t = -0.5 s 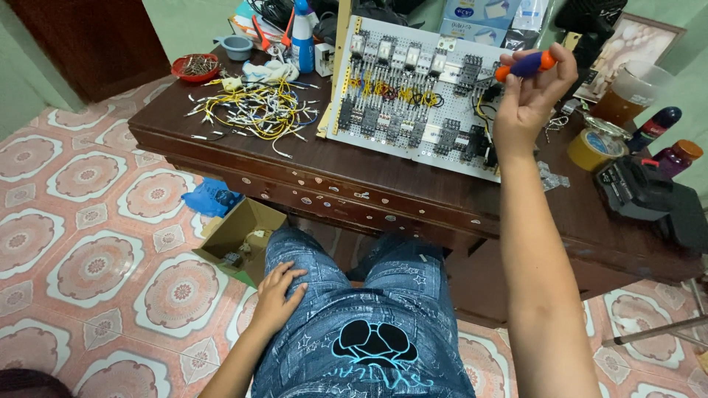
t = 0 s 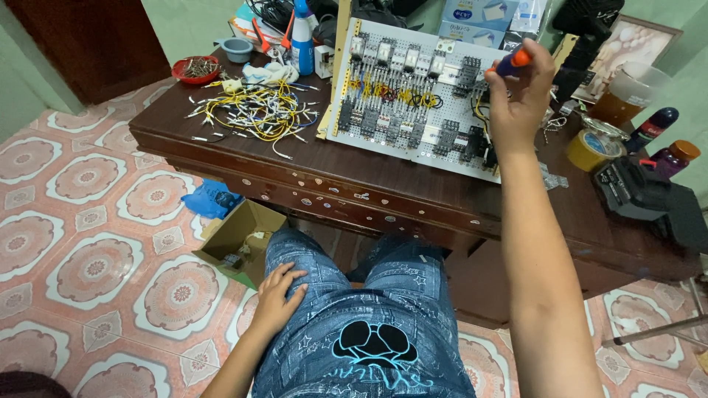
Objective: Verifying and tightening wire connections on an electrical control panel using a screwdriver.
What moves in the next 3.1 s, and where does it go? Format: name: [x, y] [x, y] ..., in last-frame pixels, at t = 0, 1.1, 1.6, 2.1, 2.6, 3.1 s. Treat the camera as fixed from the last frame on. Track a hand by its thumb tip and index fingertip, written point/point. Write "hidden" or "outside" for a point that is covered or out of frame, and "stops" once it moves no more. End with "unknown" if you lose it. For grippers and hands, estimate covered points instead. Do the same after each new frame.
blue and orange screwdriver: [510, 64] [507, 74] [516, 86] [507, 83] [499, 81] [507, 80]
left hand: [304, 286]/[307, 274] [306, 285]/[311, 276] [398, 162]/[407, 135] [395, 150]/[411, 123] [388, 147]/[401, 132] [390, 147]/[404, 131]
right hand: [489, 70]/[523, 45] [475, 76]/[516, 60] [485, 84]/[524, 71] [482, 86]/[509, 76] [481, 86]/[502, 71] [482, 82]/[502, 63]

